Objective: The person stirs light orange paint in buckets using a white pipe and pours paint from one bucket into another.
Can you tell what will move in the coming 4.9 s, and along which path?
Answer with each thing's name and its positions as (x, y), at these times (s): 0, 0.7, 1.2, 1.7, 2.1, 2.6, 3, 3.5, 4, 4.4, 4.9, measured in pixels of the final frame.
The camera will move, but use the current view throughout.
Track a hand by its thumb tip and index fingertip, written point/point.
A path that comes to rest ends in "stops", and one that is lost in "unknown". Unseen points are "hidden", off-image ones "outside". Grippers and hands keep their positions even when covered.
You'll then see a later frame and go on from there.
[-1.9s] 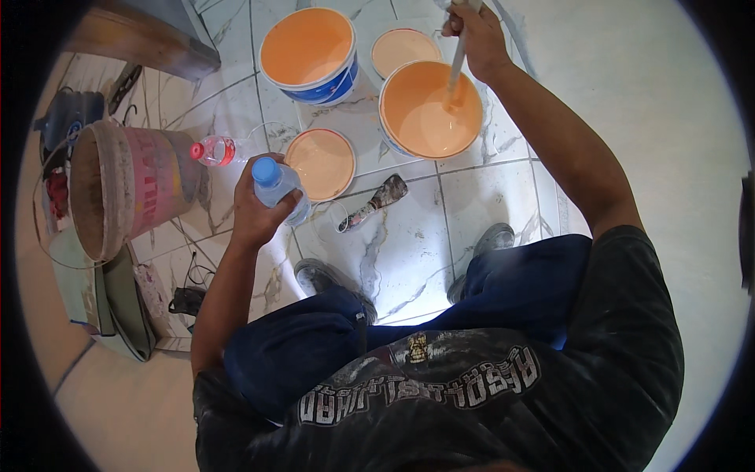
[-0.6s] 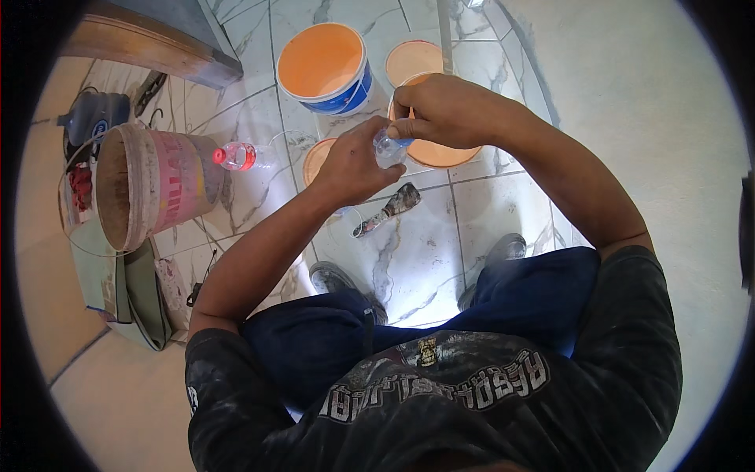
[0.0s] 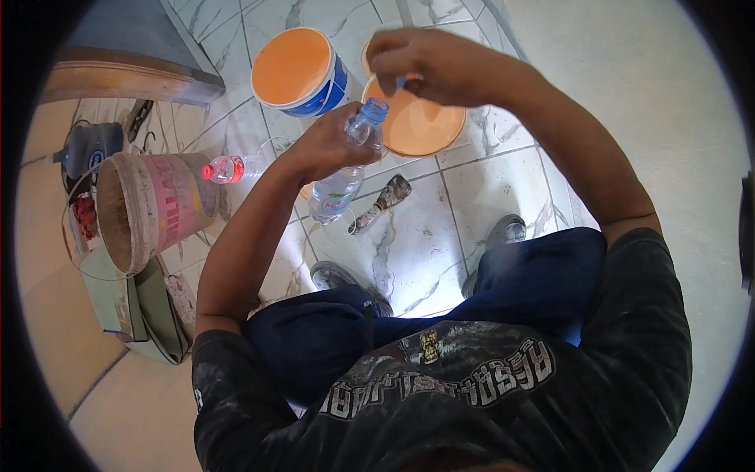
clear plastic water bottle with blue neck: (346, 169) (345, 178) (340, 179) (349, 147) (315, 139) (257, 167) (216, 162) (233, 135) (248, 130) (243, 132) (232, 143)
blue bottle cap: (399, 83) (435, 29) (421, 41) (381, 99) (328, 110) (251, 135) (199, 147) (210, 120) (220, 120) (220, 122) (213, 128)
white pipe: (405, 17) (421, 49) (420, 55) (403, 11) (403, 11) (402, 35) (412, 31) (418, 53) (430, 48) (461, 36) (471, 47)
left hand: (378, 155)/(374, 119) (380, 161)/(374, 132) (376, 160)/(371, 132) (384, 147)/(368, 108) (366, 137)/(344, 97) (308, 136)/(278, 116) (246, 128)/(224, 134) (247, 105)/(223, 115) (250, 108)/(227, 118) (253, 108)/(224, 115) (248, 107)/(210, 116)
right hand: (404, 85)/(395, 84) (433, 38)/(417, 28) (423, 52)/(407, 41) (397, 110)/(384, 96) (355, 118)/(362, 90) (364, 11)/outside (399, 33)/(411, 30) (396, 77)/(402, 72) (405, 72)/(409, 67) (434, 59)/(438, 57) (445, 70)/(450, 68)

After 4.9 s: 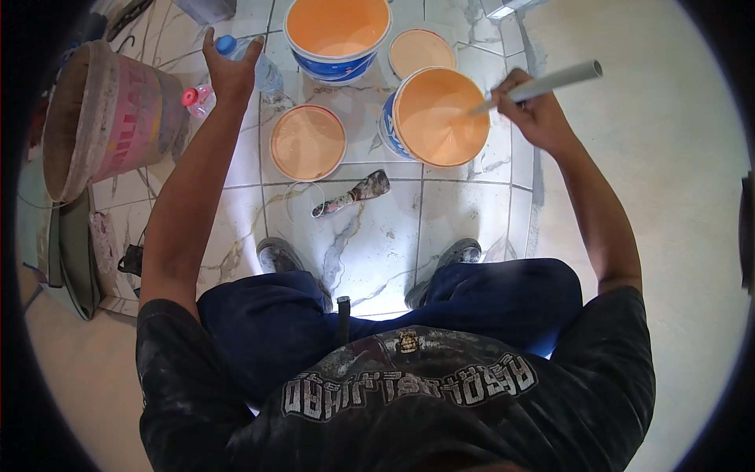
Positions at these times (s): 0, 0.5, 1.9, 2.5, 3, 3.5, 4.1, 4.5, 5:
white pipe: (524, 91) (528, 113) (482, 71) (484, 125) (481, 119) (476, 105) (500, 122) (461, 64) (458, 60)
left hand: (264, 40)/(214, 33) (263, 40)/(211, 34) (229, 34)/(192, 23) (222, 34)/(193, 20) (224, 27)/(197, 9) (224, 53)/(212, 22) (234, 49)/(229, 14) (303, 29)/outside (520, 58)/(504, 2)
right hand: (494, 99)/(498, 98) (494, 117)/(495, 115) (453, 85)/(459, 84) (453, 125)/(455, 120) (449, 126)/(454, 121) (445, 116)/(451, 112) (468, 127)/(471, 124) (441, 84)/(447, 82) (446, 82)/(444, 74)

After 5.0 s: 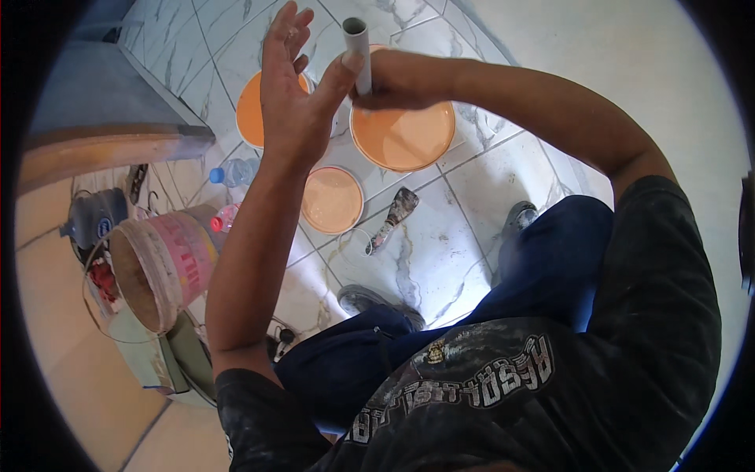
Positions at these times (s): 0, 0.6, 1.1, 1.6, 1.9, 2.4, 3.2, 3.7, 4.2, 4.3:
white pipe: (362, 73) (442, 58) (415, 95) (400, 96) (432, 32) (428, 70) (374, 41) (389, 28) (411, 30) (367, 39)
left hand: (351, 57)/(315, 18) (465, 44)/(446, 64) (434, 77)/(416, 108) (420, 84)/(392, 108) (448, 16)/(419, 46) (443, 45)/(416, 77) (389, 19)/(368, 51) (398, 1)/(377, 38) (420, 4)/(402, 43) (370, 6)/(353, 44)
right hand: (364, 102)/(363, 93) (503, 83)/(498, 67) (526, 103)/(519, 98) (582, 190)/(577, 185) (568, 207)/(565, 201) (547, 211)/(545, 207) (546, 211)/(545, 205) (541, 210)/(540, 205) stops

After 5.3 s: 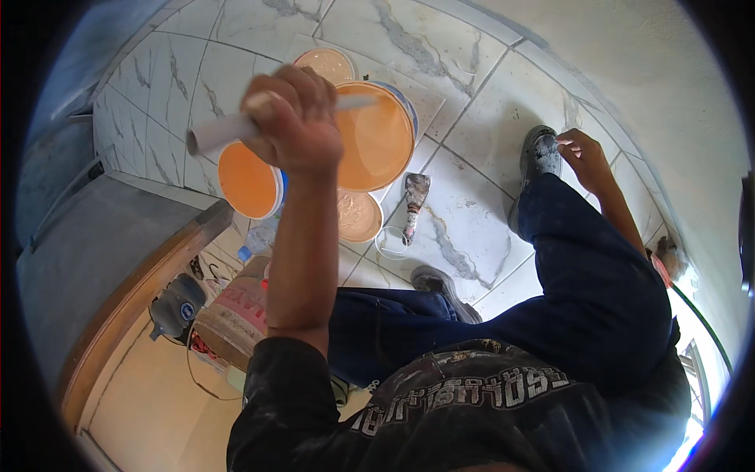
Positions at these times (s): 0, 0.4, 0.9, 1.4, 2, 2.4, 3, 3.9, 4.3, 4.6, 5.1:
white pipe: (277, 120) (300, 186) (282, 190) (263, 185) (282, 191) (257, 154) (252, 163) (195, 253) (186, 253) (262, 202) (264, 177)
left hand: (256, 103)/(289, 120) (268, 175)/(298, 179) (258, 182)/(281, 182) (233, 182)/(260, 185) (264, 190)/(288, 190) (230, 142)/(258, 155) (224, 158)/(256, 159) (102, 416)/(137, 360) (97, 418)/(127, 361) (188, 238)/(240, 210) (235, 169)/(265, 173)
right hand: (562, 148)/(561, 141) (575, 152)/(574, 144) (577, 154)/(575, 147) (571, 152)/(570, 145) (574, 152)/(572, 145) (568, 150)/(567, 144) (570, 152)/(569, 145) (568, 147)/(566, 138) (567, 144)/(565, 136) (574, 147)/(572, 139) (574, 148)/(572, 141)

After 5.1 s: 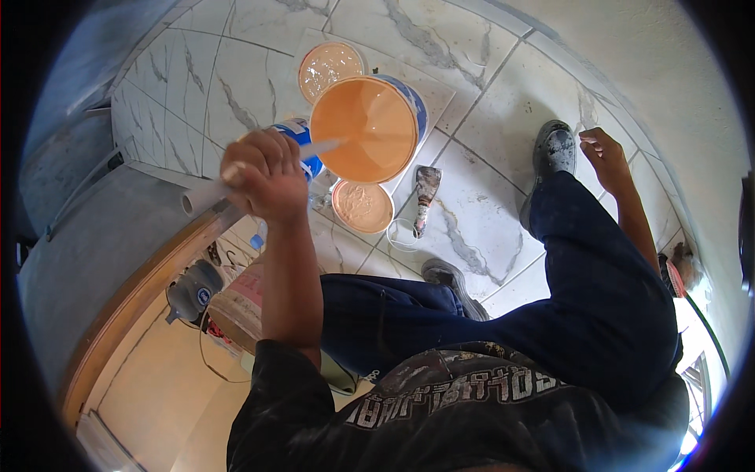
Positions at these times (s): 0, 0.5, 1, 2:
white pipe: (257, 175) (231, 227) (263, 141) (294, 186)
left hand: (227, 169)/(261, 170) (138, 319)/(185, 275) (226, 135)/(266, 134) (259, 181)/(293, 178)

